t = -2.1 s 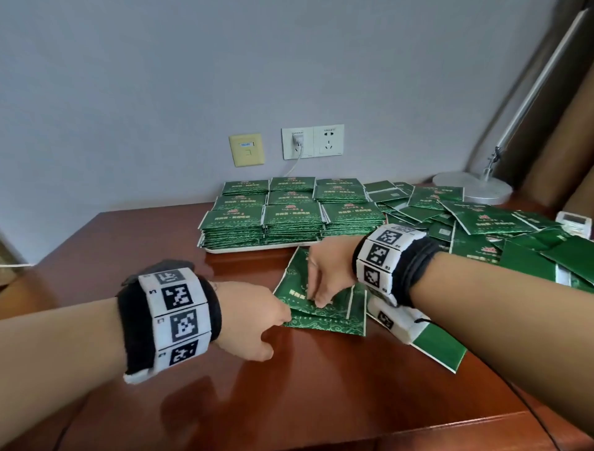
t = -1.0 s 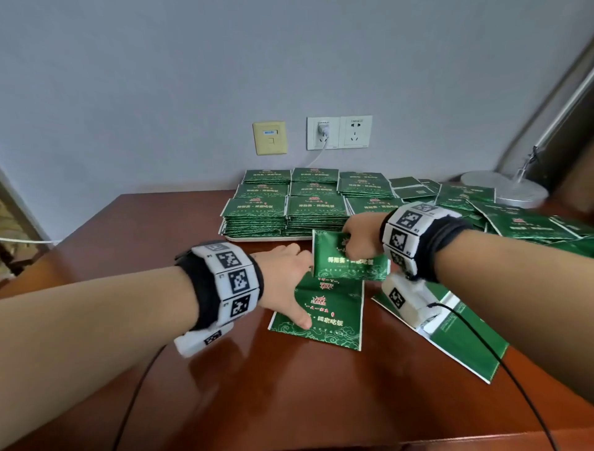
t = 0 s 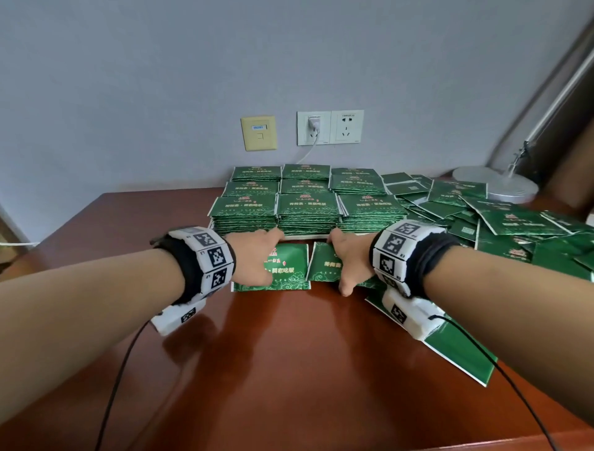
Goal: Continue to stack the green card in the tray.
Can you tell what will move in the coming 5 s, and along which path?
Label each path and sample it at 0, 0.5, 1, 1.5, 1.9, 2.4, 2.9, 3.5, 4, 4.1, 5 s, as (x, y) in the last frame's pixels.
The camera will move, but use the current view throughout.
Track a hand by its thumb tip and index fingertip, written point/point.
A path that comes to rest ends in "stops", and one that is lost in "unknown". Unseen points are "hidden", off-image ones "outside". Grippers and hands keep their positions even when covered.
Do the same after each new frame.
green paper packet: (273, 268) (262, 247) (301, 178) (305, 174) (305, 186) stops
green paper packet: (343, 263) (333, 241) (363, 170) (364, 160) (358, 170) stops
green paper packet: (438, 333) (438, 333) (438, 333) (438, 333) (438, 333) (438, 333) (438, 333) (376, 303) (308, 294) (296, 294) (287, 295)
green paper packet: hidden hidden hidden hidden hidden hidden hidden (507, 303) (396, 292) (383, 288) (357, 281)
left hand: (271, 277)/(282, 236) (264, 273)/(267, 223) (303, 198)/(302, 158) (306, 192)/(309, 162) (310, 194)/(318, 171) (316, 186)/(319, 162) (374, 219)/(379, 216) (396, 297)/(401, 299) (334, 288)/(333, 293) (318, 287)/(307, 291) (303, 283)/(299, 288)
right hand: (341, 296)/(335, 244) (331, 272)/(315, 223) (360, 194)/(356, 158) (366, 171)/(355, 150) (359, 173)/(344, 160) (348, 175)/(337, 163) (384, 183)/(371, 165) (459, 285)/(457, 253) (366, 293)/(340, 264) (356, 290)/(327, 243) (331, 307)/(340, 263)

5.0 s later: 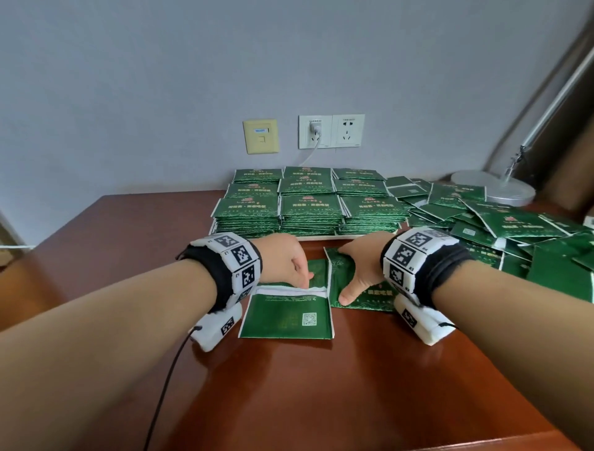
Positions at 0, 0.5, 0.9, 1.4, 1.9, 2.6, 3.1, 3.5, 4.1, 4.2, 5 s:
green paper packet: (289, 298) (283, 292) (275, 302) (271, 302) (269, 305) (239, 206) (261, 180) (261, 178) (257, 174) stops
green paper packet: (362, 281) (362, 279) (361, 277) (357, 273) (346, 282) (314, 242) (269, 208) (257, 208) (244, 203) stops
left hand: (308, 283)/(304, 287) (297, 283)/(288, 239) (315, 289)/(292, 269) (287, 336)/(285, 284) (287, 334)/(283, 279) (239, 230)/(241, 180) (254, 191)/(262, 161) (243, 194)/(255, 166) (221, 182)/(223, 165) (230, 179)/(233, 161) (423, 289)/(426, 264)
right hand: (337, 307)/(343, 263) (336, 306)/(343, 257) (333, 305)/(341, 261) (326, 285)/(349, 258) (324, 294)/(330, 268) (305, 272)/(297, 224) (263, 229)/(248, 187) (250, 228)/(245, 191) (235, 226)/(240, 185) (244, 225)/(249, 181) (444, 289)/(458, 260)

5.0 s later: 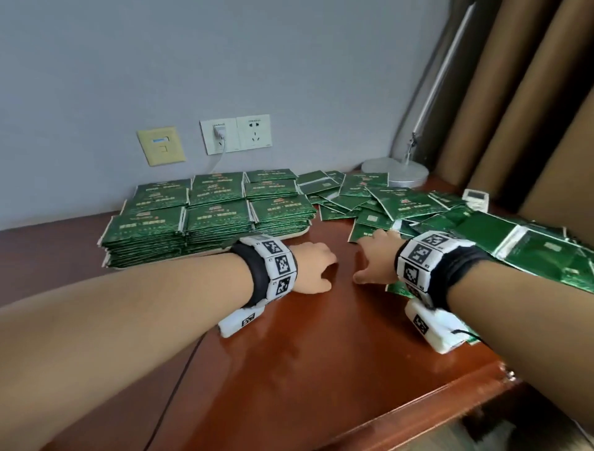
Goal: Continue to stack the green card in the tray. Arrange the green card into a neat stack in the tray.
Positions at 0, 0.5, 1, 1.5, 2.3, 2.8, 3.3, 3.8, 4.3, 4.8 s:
green paper packet: (369, 232) (369, 232) (340, 252) (323, 279) (157, 365) (171, 353) (150, 307) (156, 324) (176, 287) (217, 209)
green paper packet: hidden hidden hidden (360, 232) (264, 314) (279, 310) (263, 302) (261, 299) (270, 264) (286, 203)
left hand: (331, 283)/(335, 258) (333, 281)/(340, 243) (319, 284)/(336, 254) (302, 299)/(318, 287) (158, 386)/(178, 317) (175, 387)/(202, 287) (164, 298)/(168, 275) (174, 352)/(176, 296) (197, 316)/(201, 259) (226, 234)/(226, 187)
right hand: (350, 279)/(363, 249) (350, 282)/(360, 259) (353, 250)/(364, 226) (347, 254)/(346, 243) (233, 295)/(197, 282) (241, 319)/(250, 276) (238, 307)/(244, 280) (246, 338)/(250, 281) (264, 305)/(254, 251) (285, 231)/(271, 187)

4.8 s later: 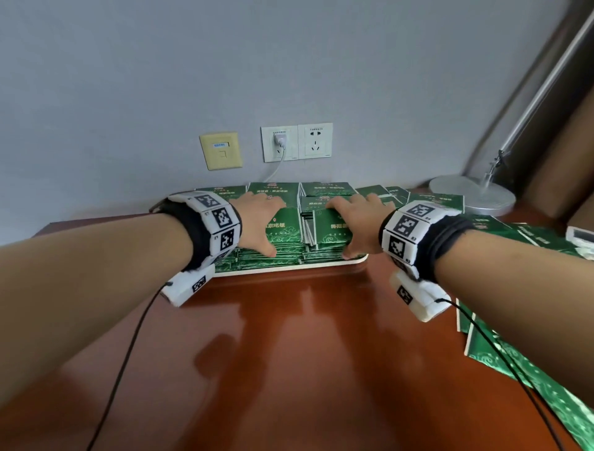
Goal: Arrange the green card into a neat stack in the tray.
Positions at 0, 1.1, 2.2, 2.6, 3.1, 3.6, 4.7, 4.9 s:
green paper packet: hidden hidden (494, 316) (399, 331) (306, 335) (304, 329) (354, 305) (350, 308)
green paper packet: hidden hidden hidden (446, 401) (299, 402) (290, 400) (297, 372) (296, 367)
green paper packet: hidden hidden (538, 407) (389, 390) (257, 398) (268, 388) stops
green paper packet: hidden hidden (457, 344) (349, 340) (242, 330) (288, 325) stops
left hand: (278, 254)/(283, 202) (320, 294)/(327, 239) (438, 376)/(463, 347) (319, 363)/(350, 341) (232, 379)/(231, 329) (245, 377)/(214, 339) (303, 364)/(306, 293) (295, 363)/(297, 299)
right hand: (342, 259)/(330, 206) (370, 300)/(361, 228) (476, 351)/(447, 309) (376, 349)/(343, 329) (291, 347)/(271, 292) (286, 346)/(294, 295) (362, 282)/(362, 282) (352, 292)/(352, 289)

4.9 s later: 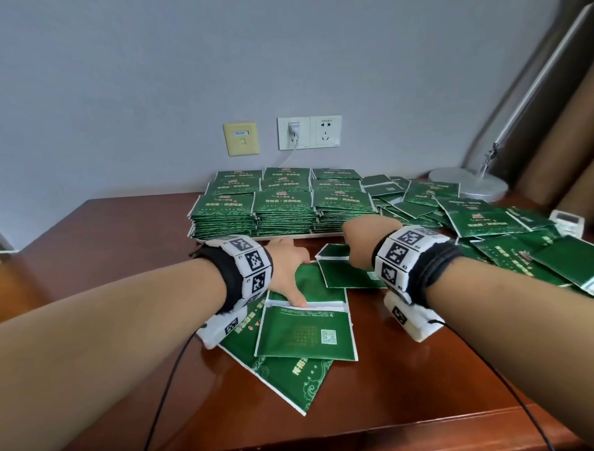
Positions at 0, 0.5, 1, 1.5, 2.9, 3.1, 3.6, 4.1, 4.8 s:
green paper packet: (353, 267) (348, 267) (345, 267) (324, 226) (291, 185) (287, 183) stops
green paper packet: (306, 312) (258, 293) (259, 294) (238, 239) (232, 185) stops
green paper packet: (278, 363) (278, 363) (278, 363) (278, 363) (278, 363) (278, 363) (281, 331) (261, 303) (232, 294)
green paper packet: (299, 282) (299, 282) (299, 282) (299, 282) (299, 282) (299, 282) (311, 284) (307, 282) (291, 281)
left hand: (305, 305)/(307, 259) (264, 281)/(255, 264) (269, 322)/(276, 268) (249, 258)/(256, 212) (242, 188)/(249, 168) (244, 184)/(251, 167) (276, 318)/(300, 273) (253, 304)/(262, 254) (234, 303)/(248, 254)
right hand: (355, 251)/(355, 249) (336, 299)/(341, 257) (337, 296)/(333, 242) (318, 252)/(312, 209) (285, 185)/(273, 169) (289, 181)/(278, 162) (301, 269)/(321, 261) (298, 282)/(323, 266) (283, 306)/(279, 264)

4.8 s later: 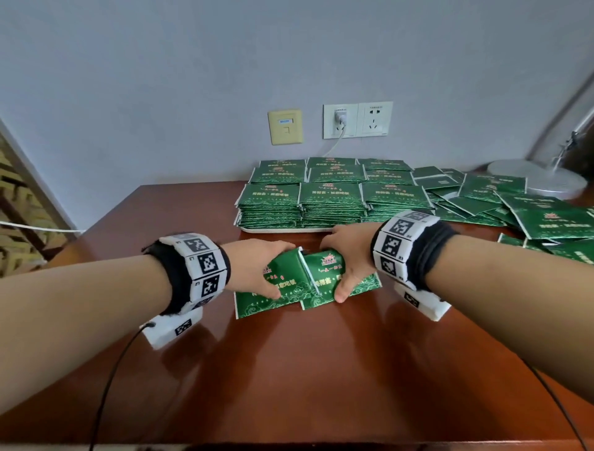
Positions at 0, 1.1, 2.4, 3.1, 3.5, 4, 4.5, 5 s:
green paper packet: (274, 284) (267, 267) (269, 194) (271, 190) stops
green paper packet: (339, 275) (358, 267) (336, 187) (328, 192) stops
left hand: (282, 294)/(295, 246) (273, 293)/(265, 247) (267, 217)/(276, 174) (269, 211)/(273, 180) (270, 211)/(274, 183) (286, 208)/(287, 170) (394, 244)/(408, 210) (489, 288)/(512, 259)
right hand: (333, 302)/(326, 257) (347, 298)/(352, 247) (332, 215)/(334, 173) (325, 209)/(319, 178) (324, 206)/(316, 178) (334, 207)/(325, 172) (421, 238)/(417, 194) (527, 278)/(536, 238)

